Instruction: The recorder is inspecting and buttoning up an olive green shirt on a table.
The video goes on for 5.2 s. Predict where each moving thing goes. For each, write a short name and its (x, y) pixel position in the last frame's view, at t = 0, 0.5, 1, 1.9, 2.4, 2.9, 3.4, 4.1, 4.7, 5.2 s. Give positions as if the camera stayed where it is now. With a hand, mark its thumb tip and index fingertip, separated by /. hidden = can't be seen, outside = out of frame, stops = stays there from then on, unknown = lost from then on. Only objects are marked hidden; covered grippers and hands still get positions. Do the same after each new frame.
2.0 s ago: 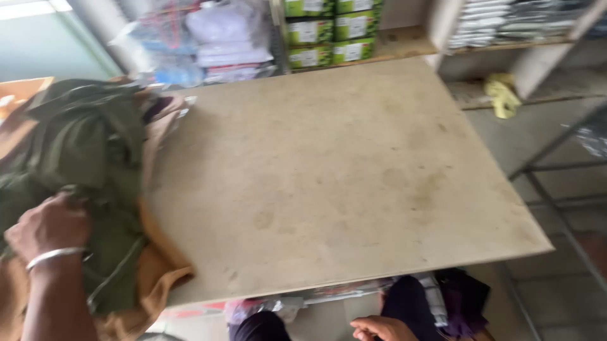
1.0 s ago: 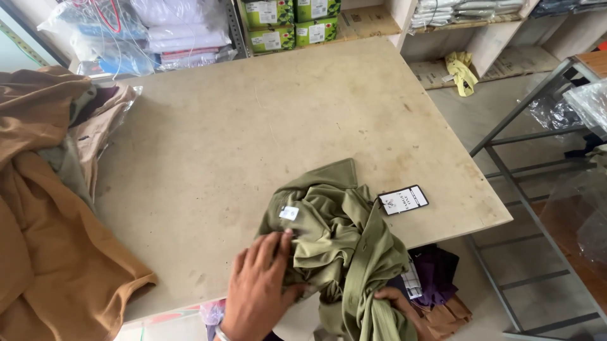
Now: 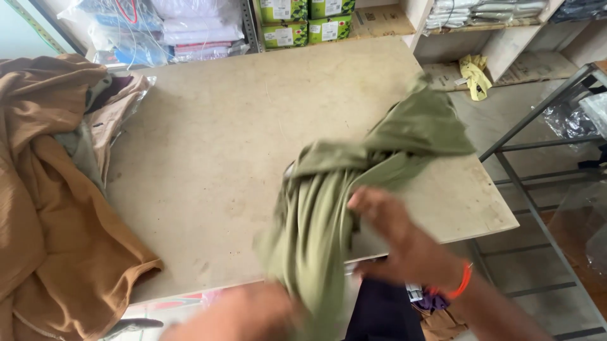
olive green shirt: (327, 194) (335, 271) (329, 315) (358, 287) (335, 184) (335, 187) (339, 191) (336, 187) (349, 198) (353, 205)
right hand: (353, 276)/(354, 203) outside (325, 332)/(327, 305) (479, 228)/(464, 183) (328, 168)/(337, 132) (372, 207)/(366, 192) (402, 101)/(409, 86) (411, 125)/(416, 119) (354, 212)/(337, 174) (361, 250)/(339, 220)

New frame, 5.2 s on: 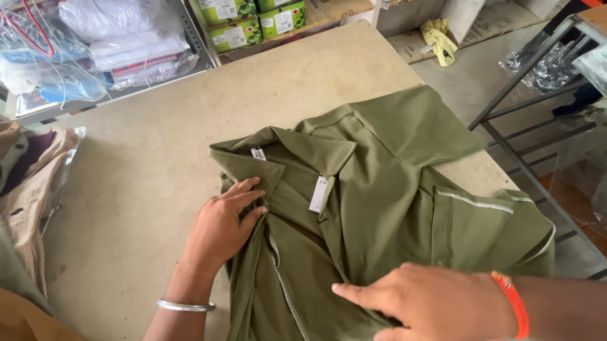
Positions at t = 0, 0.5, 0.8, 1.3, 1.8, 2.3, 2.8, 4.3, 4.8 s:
olive green shirt: (351, 242) (348, 246) (349, 241) (348, 242) (345, 229) (346, 215) (334, 205) (325, 200) (325, 202)
left hand: (263, 211)/(261, 192) (263, 207)/(253, 199) (266, 222)/(261, 208) (261, 199)/(254, 198) (258, 140)/(254, 145) (302, 195)/(301, 164) (274, 182)/(275, 169) (279, 189)/(282, 182) (280, 190)/(282, 183)
right hand: (381, 329)/(342, 285) (321, 175)/(349, 182) (298, 146)/(306, 149) (298, 206)/(314, 195) (309, 173)/(309, 172) (306, 195)/(310, 181) (326, 178)/(310, 175) (323, 165)/(320, 159) (325, 189)/(322, 176)

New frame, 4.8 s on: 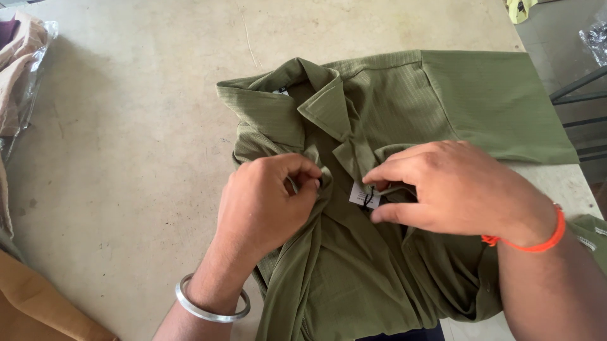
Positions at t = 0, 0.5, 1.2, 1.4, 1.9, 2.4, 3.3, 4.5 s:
olive green shirt: (370, 213) (368, 216) (366, 213) (366, 213) (365, 215) (363, 216) (358, 215) (355, 218)
left hand: (310, 180)/(314, 170) (317, 185)/(315, 178) (316, 173)/(314, 166) (321, 173)/(319, 167) (326, 174)/(324, 173) (320, 173)/(317, 170) (324, 174)/(321, 168) (326, 183)/(337, 144)
right hand: (375, 195)/(374, 174) (361, 176)/(371, 172) (354, 163)/(351, 159) (352, 164)/(347, 155) (336, 182)/(341, 160) (344, 177)/(333, 147) (348, 169)/(338, 151) (336, 185)/(335, 162)

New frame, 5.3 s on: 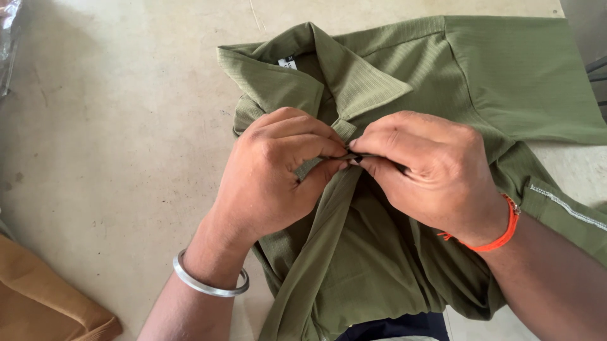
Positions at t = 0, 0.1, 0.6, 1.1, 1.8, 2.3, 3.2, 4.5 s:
olive green shirt: (370, 201) (370, 201) (366, 200) (368, 201) (351, 127) (387, 134) (389, 187) (372, 197)
left hand: (338, 163)/(340, 153) (337, 165)/(339, 157) (346, 161)/(348, 140) (312, 129)/(296, 135) (237, 3)/outside (236, 73)/(229, 59) (272, 292)/(258, 262) (255, 333)/(249, 317)
right hand: (363, 154)/(361, 138) (363, 155)/(357, 147) (372, 144)/(370, 140) (382, 155)/(384, 125) outside (501, 210)/(520, 144) outside/(351, 331) outside/(437, 300)

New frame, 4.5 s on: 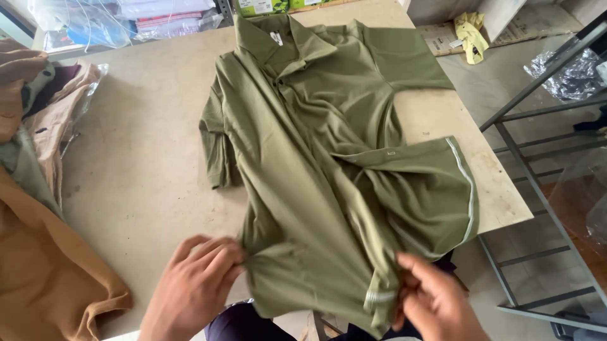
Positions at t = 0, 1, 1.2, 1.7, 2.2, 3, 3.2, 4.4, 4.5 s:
olive green shirt: (322, 170) (297, 171) (300, 169) (299, 175) (303, 182) (290, 166) (284, 164) (293, 164) (293, 162)
left hand: (245, 266)/(240, 256) (193, 306)/(188, 301) (195, 304)/(189, 304) (187, 305)/(184, 304) (164, 311)/(174, 289) (239, 137)/(240, 124) (219, 126)/(224, 113) (265, 138)/(260, 136) (270, 133)/(266, 129)
right hand: (406, 300)/(395, 259) (455, 328)/(444, 306) (411, 313)/(407, 282) (382, 262)/(381, 237) (414, 250)/(416, 231) (292, 145)/(303, 142) (295, 129)/(301, 133) (302, 139)/(301, 139) (304, 135)/(302, 135)

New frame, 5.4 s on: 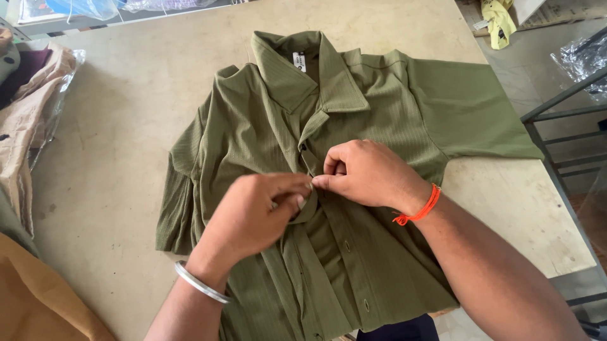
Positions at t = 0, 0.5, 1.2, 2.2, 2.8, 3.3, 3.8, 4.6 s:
olive green shirt: (321, 194) (312, 191) (306, 203) (323, 197) (327, 197) (325, 194) (325, 197) (328, 200)
left hand: (299, 198)/(306, 178) (266, 157)/(255, 117) outside/(252, 318) (301, 235)/(282, 218) (317, 191)/(310, 192) (292, 153)/(288, 151) (296, 170)/(294, 145) (316, 231)/(289, 225)
right hand: (318, 184)/(332, 178) (327, 165)/(335, 160) (303, 163)/(305, 126) (348, 126)/(351, 119) (326, 153)/(349, 157) (340, 149)/(349, 151) (317, 169)/(350, 162) (332, 219)/(366, 214)

